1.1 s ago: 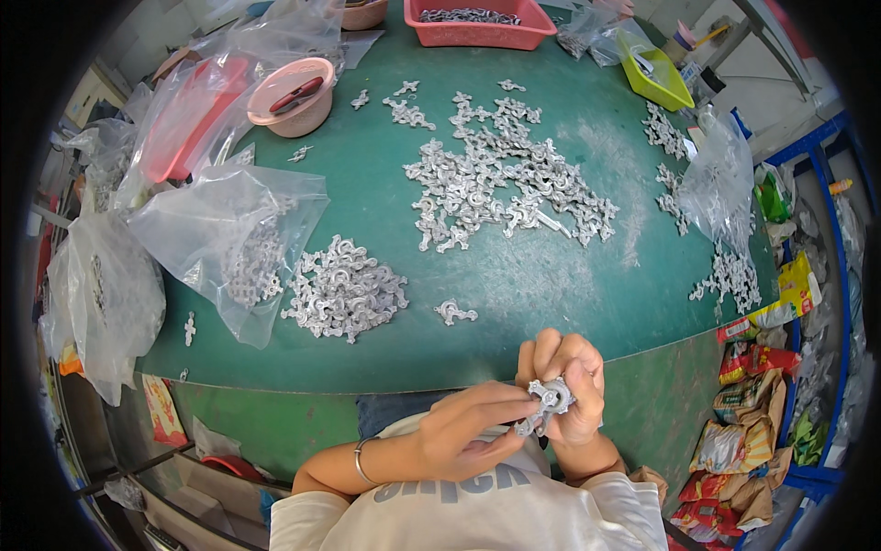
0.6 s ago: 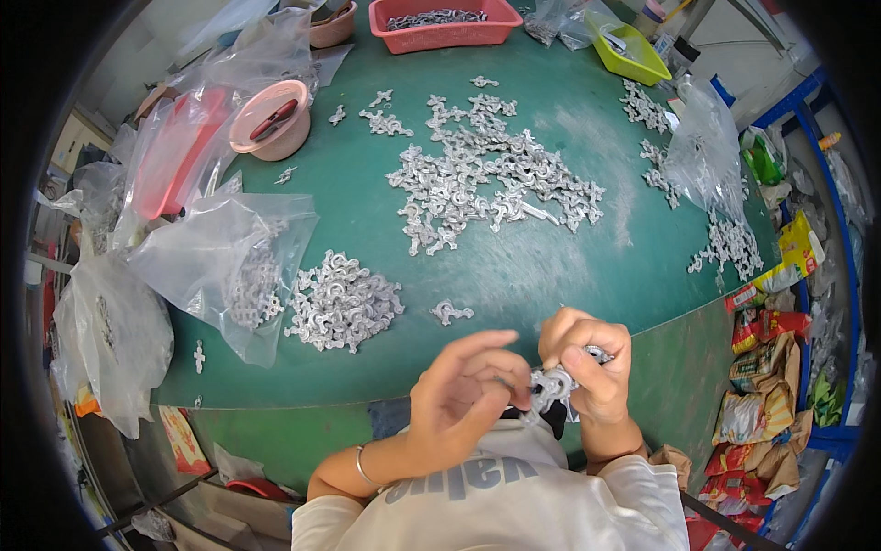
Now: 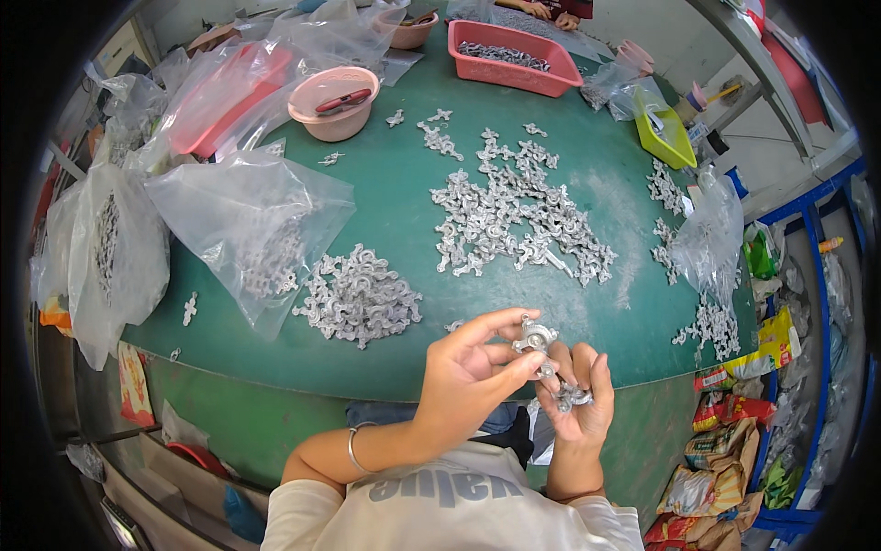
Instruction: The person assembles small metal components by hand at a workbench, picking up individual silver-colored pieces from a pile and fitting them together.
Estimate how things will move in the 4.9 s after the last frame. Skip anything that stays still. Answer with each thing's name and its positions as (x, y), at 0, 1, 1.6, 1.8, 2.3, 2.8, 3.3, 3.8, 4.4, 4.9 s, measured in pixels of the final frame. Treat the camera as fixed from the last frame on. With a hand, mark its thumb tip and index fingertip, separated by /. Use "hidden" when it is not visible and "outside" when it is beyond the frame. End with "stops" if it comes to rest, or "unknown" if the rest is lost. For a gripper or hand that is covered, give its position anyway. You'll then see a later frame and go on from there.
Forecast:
silver cross-shaped metal piece: (535, 336) (540, 376) (550, 389) (539, 380) hidden hidden hidden hidden hidden hidden
bunch of silver metal pieces: (569, 394) (571, 401) (577, 412) (577, 403) hidden hidden hidden hidden (565, 296) (546, 332)
straight silver metal strip: (557, 262) (557, 262) (557, 262) (557, 262) (554, 261) (607, 276) (698, 245) hidden hidden hidden
silver cross-shaped metal piece: (531, 251) (531, 251) (531, 251) (531, 251) (531, 251) (531, 251) (531, 251) (531, 251) (529, 281) (485, 301)
left hand: (533, 361)/(531, 308) (522, 364)/(534, 364) (532, 370)/(545, 376) (521, 366)/(531, 364) (378, 285)/(382, 270) (396, 295)/(398, 276) (409, 301)/(411, 282) (466, 339)/(473, 318) (507, 308)/(509, 268) (451, 313)/(457, 284)
right hand: (613, 348)/(587, 388) (579, 379)/(573, 384) (587, 401)/(582, 393) (579, 390)/(572, 378) (560, 268)/(567, 265) (620, 279)/(618, 283) (705, 231)/(703, 229) (555, 265)/(557, 249) (541, 282)/(540, 286) (508, 318)/(511, 298)

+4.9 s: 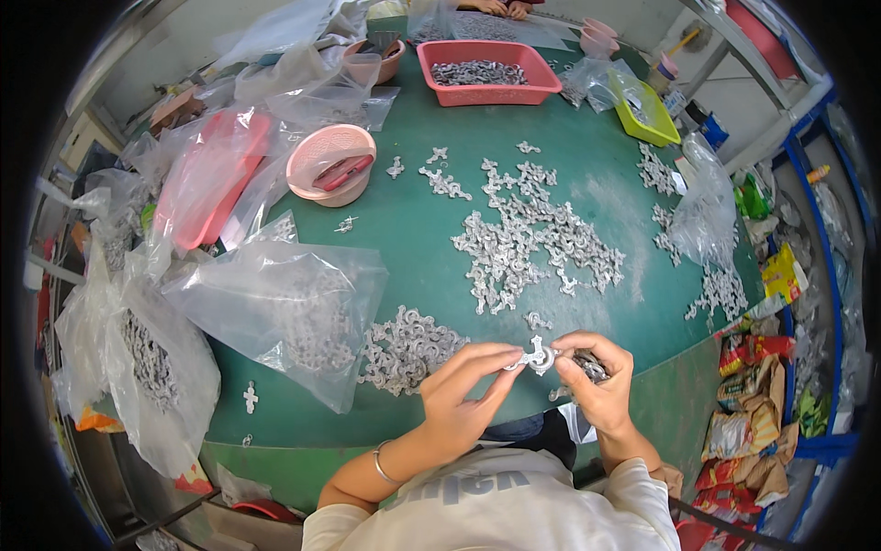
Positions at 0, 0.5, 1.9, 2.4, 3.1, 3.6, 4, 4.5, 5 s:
bunch of silver metal pieces: (586, 368) (582, 387) (679, 370) (663, 367) (638, 317) (640, 298) (667, 357) (676, 361) (667, 362)
silver cross-shaped metal piece: (538, 358) (516, 381) (646, 370) (640, 364) (470, 344) hidden hidden hidden hidden
silver cross-shaped metal piece: hidden hidden hidden hidden hidden (625, 284) (636, 345) (643, 354) (641, 355)
left hand: (512, 370)/(516, 352) (490, 396)/(494, 390) (629, 381)/(629, 368) (620, 372)/(621, 374) (457, 351)/(456, 352) (487, 346)/(486, 328) (617, 345)/(633, 324) (627, 357)/(631, 345) (626, 355)/(626, 350)
right hand: (556, 363)/(555, 346) (552, 379)/(548, 362) (653, 369)/(654, 360) (653, 349)/(646, 356) (624, 308)/(625, 301) (624, 299)/(630, 283) (640, 358)/(643, 332) (648, 360)/(652, 351) (655, 346)/(649, 357)

